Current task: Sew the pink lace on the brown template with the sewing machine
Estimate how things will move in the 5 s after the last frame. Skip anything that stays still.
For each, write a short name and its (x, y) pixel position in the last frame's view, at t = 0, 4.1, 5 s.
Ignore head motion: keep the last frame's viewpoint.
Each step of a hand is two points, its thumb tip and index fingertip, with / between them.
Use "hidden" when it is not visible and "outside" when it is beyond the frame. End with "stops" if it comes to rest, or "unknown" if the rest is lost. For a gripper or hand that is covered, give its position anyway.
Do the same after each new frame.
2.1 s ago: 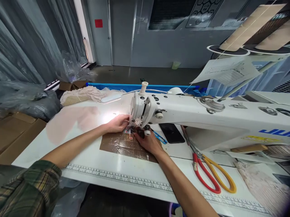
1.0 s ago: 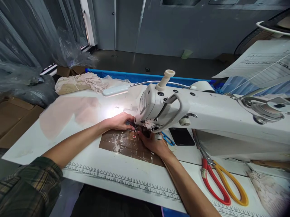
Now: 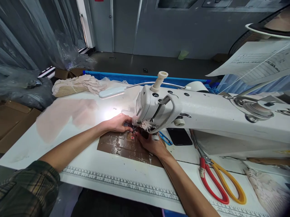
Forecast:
left hand: (132, 131)/(132, 129) (76, 108)/(81, 104) (122, 128)/(118, 124)

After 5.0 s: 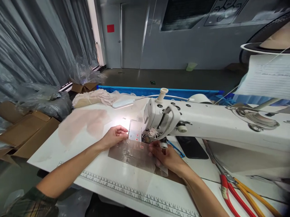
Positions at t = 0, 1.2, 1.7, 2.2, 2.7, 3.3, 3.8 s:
sheer pink lace piece: (138, 154) (137, 156) (140, 161) (137, 157) (130, 152) (128, 153) (127, 151)
left hand: (132, 136)/(127, 133) (127, 125)/(124, 131) (133, 161)/(141, 154) (134, 145)/(136, 143) (128, 141)/(130, 131) (125, 176)/(125, 179) (124, 175)/(125, 176)
right hand: (148, 147)/(150, 149) (151, 141)/(152, 146) (147, 158)/(151, 159) (140, 149)/(145, 156) (144, 153)/(136, 146) (149, 152)/(141, 146) (146, 155)/(138, 147)

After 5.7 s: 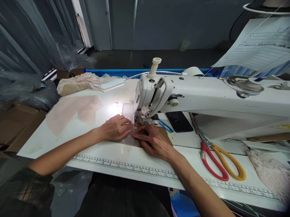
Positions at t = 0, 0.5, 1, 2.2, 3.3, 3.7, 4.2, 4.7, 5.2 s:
sheer pink lace piece: (128, 133) (127, 133) (126, 134) (129, 131) (128, 128) (130, 130) (132, 133) (132, 129) (130, 126)
left hand: (130, 130)/(131, 127) (131, 126)/(134, 119) (131, 127)/(135, 120) (131, 131)/(133, 126) (133, 121)/(129, 119) (132, 130)/(130, 127) (129, 141)/(132, 139) (129, 142)/(128, 140) (129, 141)/(130, 136)
right hand: (141, 139)/(132, 137) (140, 135)/(133, 130) (140, 135)/(133, 131) (140, 136)/(134, 129) (143, 131)/(138, 123) (149, 127)/(146, 130) (142, 132)/(134, 127) (142, 133)/(135, 128) (143, 131)/(136, 125)

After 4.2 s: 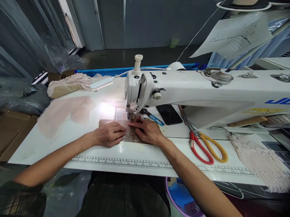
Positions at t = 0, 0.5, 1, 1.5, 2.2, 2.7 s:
sheer pink lace piece: (126, 130) (125, 126) (124, 123) (123, 119) (121, 112) (120, 109)
left hand: (123, 137)/(126, 136) (123, 138)/(122, 136) (123, 138)/(125, 133) (123, 134)/(127, 127) (124, 129)/(126, 120) (125, 125)/(126, 119)
right hand: (135, 128)/(128, 124) (136, 129)/(129, 125) (136, 127)/(130, 122) (135, 127)/(129, 124) (138, 123)/(132, 120) (141, 119)/(141, 124)

